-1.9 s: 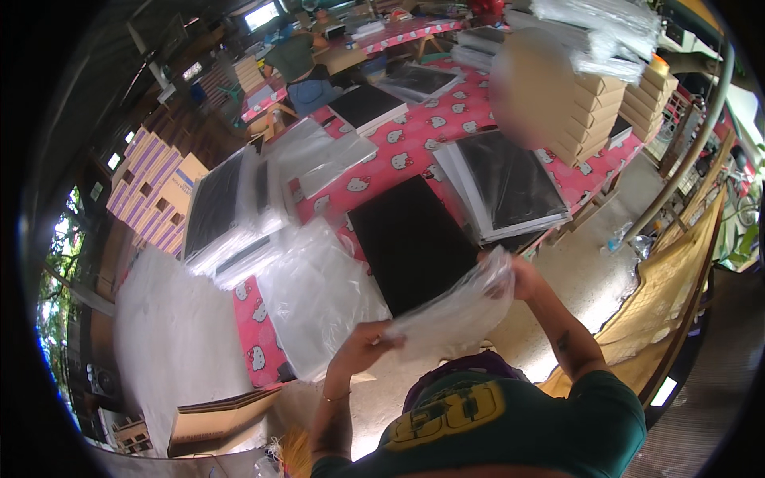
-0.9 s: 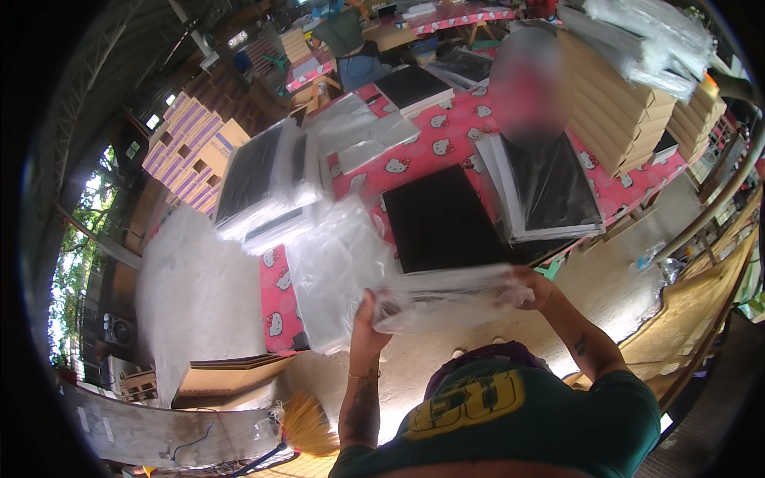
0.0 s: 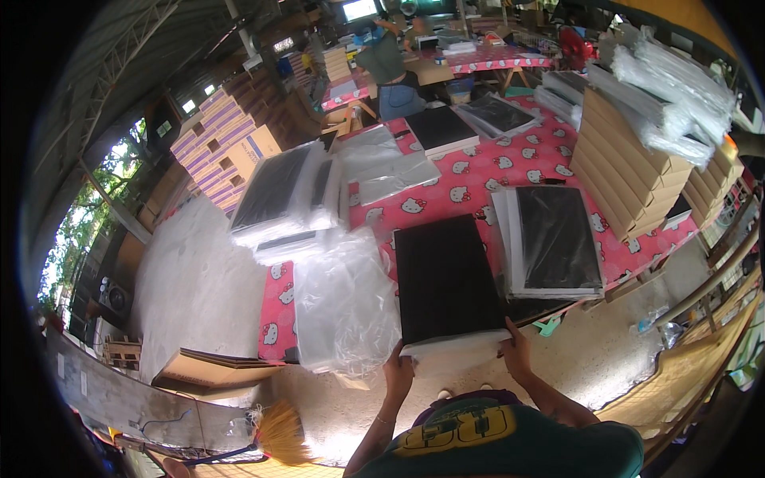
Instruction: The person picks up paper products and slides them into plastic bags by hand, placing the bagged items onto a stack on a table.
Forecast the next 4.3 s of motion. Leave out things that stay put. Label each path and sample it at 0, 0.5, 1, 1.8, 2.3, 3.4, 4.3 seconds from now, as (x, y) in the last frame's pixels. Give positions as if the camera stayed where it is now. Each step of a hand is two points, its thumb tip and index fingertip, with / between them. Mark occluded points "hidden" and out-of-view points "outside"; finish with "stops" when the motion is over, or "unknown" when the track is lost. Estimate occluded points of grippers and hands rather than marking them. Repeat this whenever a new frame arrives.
black and white paper board: (446, 280) (434, 316) (421, 253) (378, 205) (496, 202) (533, 249) (533, 249)
clear plastic bag: (454, 351) (434, 354) (415, 258) (360, 213) (488, 206) (530, 253) (530, 253)
clear plastic bag: hidden hidden hidden hidden hidden (368, 314) (463, 291)
left hand: (406, 355)/(405, 343) (354, 359)/(352, 336) (375, 322)/(380, 311) (378, 276)/(385, 275) (428, 327)/(431, 324) (388, 315)/(384, 313) (357, 311)/(347, 304)
right hand: (506, 343)/(507, 319) (528, 331)/(516, 310) (492, 288)/(488, 283) (508, 273)/(495, 272) (523, 255)/(518, 245) (458, 312)/(447, 309) (499, 270)/(492, 254)

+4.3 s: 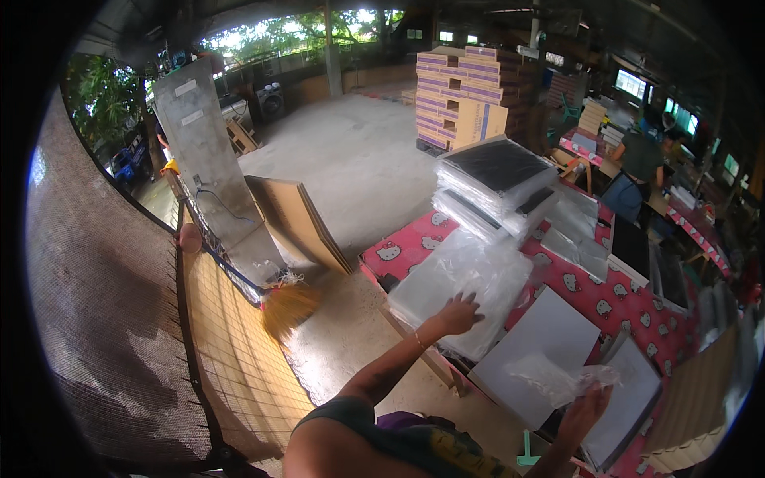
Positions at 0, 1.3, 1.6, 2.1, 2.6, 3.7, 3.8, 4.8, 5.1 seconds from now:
clear plastic bag: (559, 376) (524, 385) (524, 402) (518, 387) (529, 385) (535, 399) (529, 392) (510, 407) (522, 412)
left hand: (484, 311)/(482, 299) (498, 328)/(495, 279) (512, 374)/(536, 363) (507, 347)/(499, 347) (520, 334)/(517, 350) (490, 364)/(494, 373) (489, 357)/(493, 365) (476, 384)/(479, 366) (484, 387)/(480, 384)
right hand: (594, 388)/(599, 374) (554, 406)/(557, 397) (552, 396)/(560, 380) (560, 416)/(570, 406) (562, 433)/(563, 418) (584, 433)/(577, 417) (574, 439)/(566, 423) (534, 442)/(551, 422) (548, 444)/(559, 430)

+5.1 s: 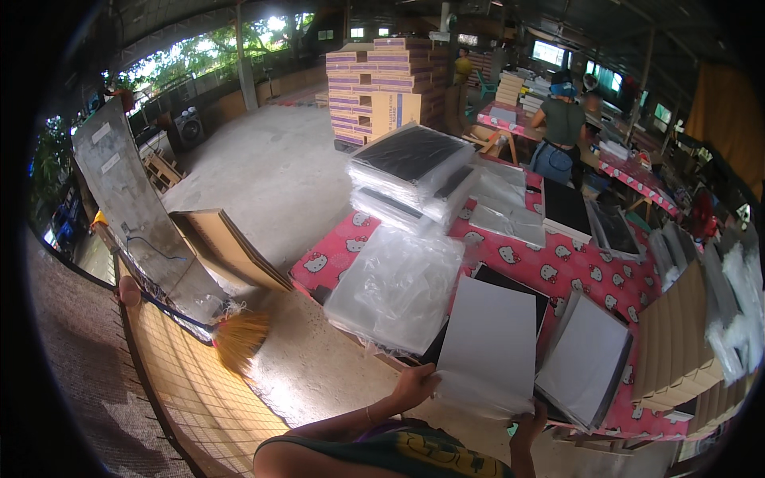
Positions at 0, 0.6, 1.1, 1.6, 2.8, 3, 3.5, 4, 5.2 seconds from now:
black and white paper board: (488, 343) (505, 363) (524, 331) (524, 303) (594, 352) stops
clear plastic bag: (482, 396) (506, 364) (522, 331) (522, 303) (594, 351) stops
clear plastic bag: hidden hidden hidden hidden (402, 281) (417, 277) (471, 346) (515, 382) (464, 375)
left hand: (437, 380)/(432, 377) (421, 321)/(442, 302) (437, 330)/(446, 326) (430, 331)/(438, 340) (391, 322)/(389, 316) (413, 310)/(408, 315) (447, 336)/(443, 336) (356, 287)/(351, 278) (444, 342)/(453, 343)
right hand: (526, 416)/(532, 399) (584, 385)/(583, 356) (545, 368)/(540, 361) (536, 375)/(532, 373) (593, 413)/(596, 413) (584, 399)/(590, 395) (511, 375)/(509, 371) (589, 386)/(583, 384) (483, 384)/(483, 369)

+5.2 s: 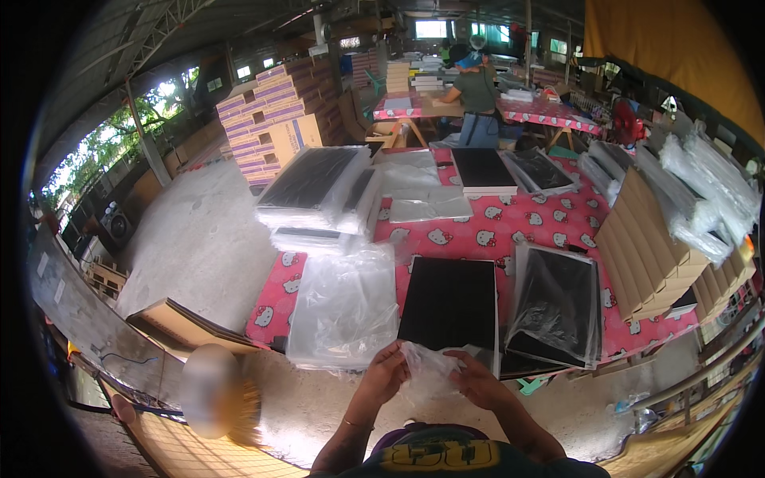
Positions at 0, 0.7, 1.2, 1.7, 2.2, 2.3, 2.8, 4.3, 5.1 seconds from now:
clear plastic bag: (433, 370) (445, 387) (454, 367) (463, 358) (479, 396) (461, 395) (464, 372) (444, 381) (445, 386)
left hand: (398, 348)/(407, 346) (437, 380)/(451, 356) (412, 374)/(421, 369) (414, 369)/(404, 359) (426, 390)/(427, 385) (407, 371)/(411, 371) (409, 371)/(419, 365) (396, 368)/(404, 363) (394, 379)/(388, 361)
right hand: (455, 372)/(451, 357) (456, 392)/(454, 386) (492, 373)/(490, 361) (512, 351)/(515, 343) (545, 353)/(532, 358) (516, 373)/(507, 371) (520, 368)/(510, 374) (518, 396)/(506, 395) (495, 390)/(496, 372)

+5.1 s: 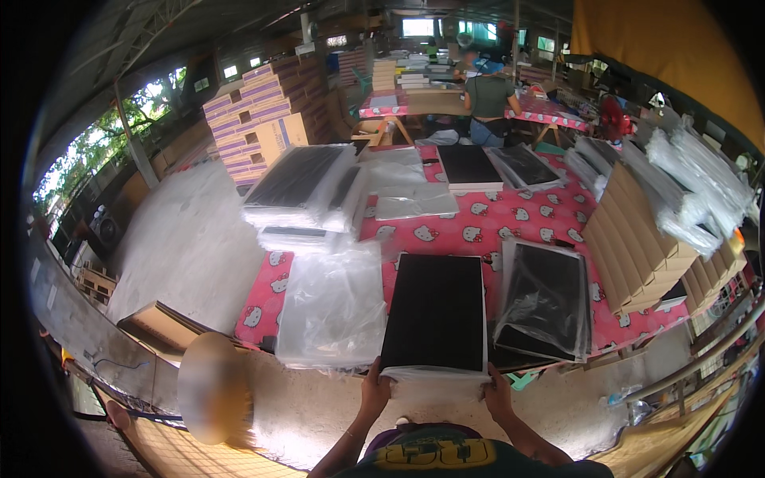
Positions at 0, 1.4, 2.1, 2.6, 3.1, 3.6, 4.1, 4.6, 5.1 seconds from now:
black and white paper board: (436, 313) (435, 323) (446, 331) (441, 319) (442, 328) (445, 359) (446, 326) (449, 296) (483, 241)
clear plastic bag: (436, 382) (435, 322) (446, 331) (441, 322) (442, 329) (444, 359) (446, 327) (448, 298) (482, 242)
left hand: (386, 376)/(379, 358) (356, 326)/(361, 310) (367, 339)/(372, 333) (365, 338)/(373, 331) (370, 356)/(376, 349) (389, 357)/(388, 349) (390, 349)/(387, 352) (392, 353)/(389, 352) (429, 348)/(432, 340)
right hand: (487, 386)/(488, 367) (507, 317)/(500, 308) (499, 330)/(491, 325) (503, 334)/(496, 329) (498, 343)/(492, 339) (505, 346)/(498, 342) (496, 351)/(492, 348) (494, 343)/(494, 341) (527, 330)/(519, 322)

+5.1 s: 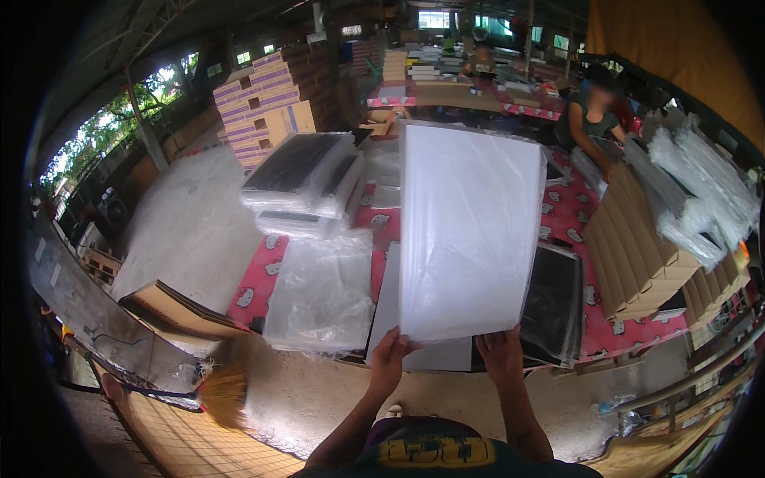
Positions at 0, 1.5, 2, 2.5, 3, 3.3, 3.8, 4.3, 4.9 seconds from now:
black and white paper board: (467, 233) (529, 292) stops
clear plastic bag: (467, 234) (529, 293) stops
clear plastic bag: hidden (388, 327) (418, 360) (411, 341) (402, 338) (415, 322) (417, 333) (427, 349) (440, 363)
left hand: (404, 338)/(410, 330) (430, 345)/(429, 327) (416, 340)/(411, 335) (420, 341)/(414, 336) (355, 301)/(357, 302) (425, 350)/(420, 339) (391, 322)/(391, 322) (361, 311)/(354, 306) (412, 357)/(427, 352)
right hand: (510, 329)/(502, 320) (463, 344)/(448, 338) (441, 346)/(436, 338) (435, 342)/(433, 338) (440, 352)/(438, 350) (432, 353)/(430, 334) (437, 354)/(431, 341) (483, 337)/(481, 322) (463, 354)/(464, 340)

